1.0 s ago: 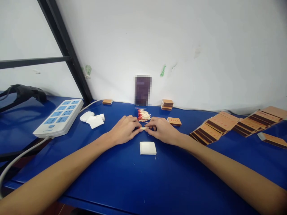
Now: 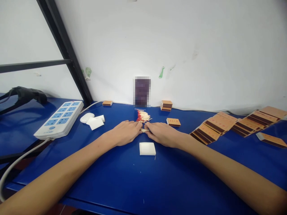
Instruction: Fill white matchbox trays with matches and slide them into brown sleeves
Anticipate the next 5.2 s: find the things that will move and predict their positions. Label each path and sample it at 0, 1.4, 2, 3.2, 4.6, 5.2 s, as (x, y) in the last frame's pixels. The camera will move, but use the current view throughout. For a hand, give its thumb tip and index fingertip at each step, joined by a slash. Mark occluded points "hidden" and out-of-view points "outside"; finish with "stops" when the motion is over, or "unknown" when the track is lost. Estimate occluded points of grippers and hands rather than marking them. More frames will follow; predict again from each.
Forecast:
small bunch of red-tipped matches: (144, 130) (147, 150) stops
left hand: (144, 132)/(139, 130) (149, 155)/(140, 151) (140, 145)/(143, 149) (143, 153)/(144, 147) (137, 129)/(139, 125) (137, 129)/(140, 127)
right hand: (148, 132)/(149, 133) (151, 151)/(157, 156) (155, 147)/(157, 154) (153, 142)/(157, 149) (151, 123)/(147, 120) (150, 122)/(147, 121)

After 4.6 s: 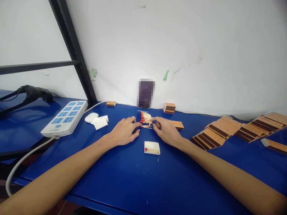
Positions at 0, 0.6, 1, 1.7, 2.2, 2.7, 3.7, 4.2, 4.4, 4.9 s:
left hand: (140, 130)/(143, 126) (141, 130)/(143, 128) (141, 131)/(144, 128) (141, 131)/(143, 126) (141, 130)/(140, 127) (142, 131)/(145, 127) (144, 132)/(143, 134) (145, 131)/(145, 132) stops
right hand: (154, 124)/(150, 122) (153, 124)/(150, 123) (153, 125)/(153, 127) (151, 127)/(154, 130) (150, 124)/(151, 127) (152, 124)/(152, 125) (151, 132)/(150, 132) stops

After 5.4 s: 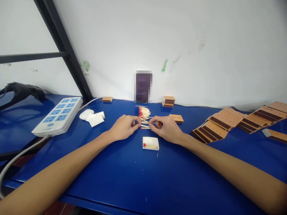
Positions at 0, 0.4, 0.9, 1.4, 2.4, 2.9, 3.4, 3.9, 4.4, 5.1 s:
left hand: (140, 125)/(140, 126) (141, 126)/(141, 127) (134, 125)/(141, 124) (135, 126)/(142, 126) (135, 125)/(142, 123) (135, 125)/(142, 122) (137, 125)/(144, 120) (137, 126)/(144, 123) (139, 127)/(145, 126) (145, 131)/(143, 126)
right hand: (151, 125)/(150, 126) (155, 123)/(154, 123) (153, 120)/(153, 123) (148, 123)/(149, 126) (150, 121)/(147, 123) (149, 122)/(149, 126) (149, 124)/(143, 123) (149, 123)/(145, 122) (149, 123)/(146, 124) (149, 129)/(144, 126)

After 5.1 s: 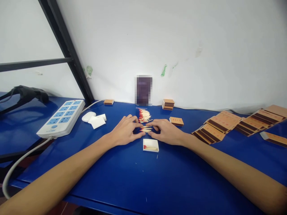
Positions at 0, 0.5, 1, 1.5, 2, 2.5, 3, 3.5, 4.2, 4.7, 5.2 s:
small bunch of red-tipped matches: (146, 130) (146, 130) (147, 130) (146, 130) (148, 130) (149, 131) (152, 131) (153, 132) (155, 132) (154, 130) (152, 142)
left hand: (146, 133)/(144, 128) (145, 130)/(143, 130) (144, 128)/(141, 129) (144, 129)/(141, 129) (147, 130)/(142, 131) (148, 131)/(143, 133) (151, 139)/(150, 140) (152, 143)/(149, 143) (152, 139)/(155, 140) (148, 132)/(151, 133) (148, 154)/(147, 138)
right hand: (149, 131)/(145, 128) (148, 129)/(149, 132) (150, 128)/(149, 131) (150, 129)/(151, 132) (151, 130)/(154, 134) (152, 131)/(156, 136) (152, 132)/(156, 137) (153, 132)/(157, 136) (151, 135)/(155, 137) (155, 131)/(158, 134) (158, 144)/(162, 149)

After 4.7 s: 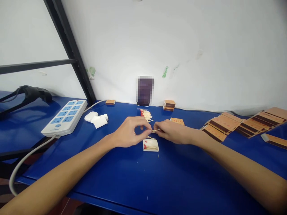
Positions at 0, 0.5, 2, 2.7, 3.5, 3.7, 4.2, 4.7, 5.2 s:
small bunch of red-tipped matches: (155, 131) (153, 142) (151, 144) (151, 145) (154, 143) (153, 142) (150, 140) stops
left hand: (150, 132)/(152, 133) (149, 153)/(149, 138) (148, 151)/(145, 144) (149, 155)/(148, 147) (150, 147)/(153, 144) (150, 147)/(152, 144) (150, 147)/(149, 139) (150, 147)/(146, 138) (149, 142)/(146, 134)
right hand: (156, 131)/(159, 135) (159, 144)/(163, 150) (154, 133)/(155, 137) (151, 139)/(153, 140) (168, 144)/(170, 145) (161, 143)/(164, 144) (154, 141)/(159, 144) (155, 137)/(159, 143) (154, 131)/(154, 136)

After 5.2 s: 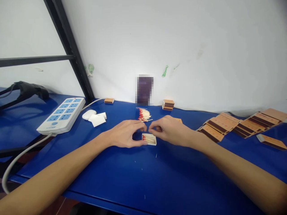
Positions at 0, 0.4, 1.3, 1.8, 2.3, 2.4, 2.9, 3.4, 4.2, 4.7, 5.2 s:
left hand: (147, 141)/(145, 133) (138, 123)/(138, 123) (142, 127)/(141, 127) (139, 125)/(140, 128) (140, 122)/(141, 123) (141, 123)/(141, 124) (142, 127)/(141, 128) (137, 125)/(138, 127) (138, 125)/(138, 124) (138, 125)/(139, 126) (139, 126)/(140, 127)
right hand: (152, 130)/(152, 135) (153, 123)/(150, 120) (149, 126)/(149, 127) (149, 127)/(149, 130) (147, 127)/(147, 126) (148, 125)/(147, 124) (150, 123)/(146, 123) (146, 121)/(146, 124) (142, 120)/(145, 123) (145, 125)/(147, 125) (148, 121)/(149, 124)

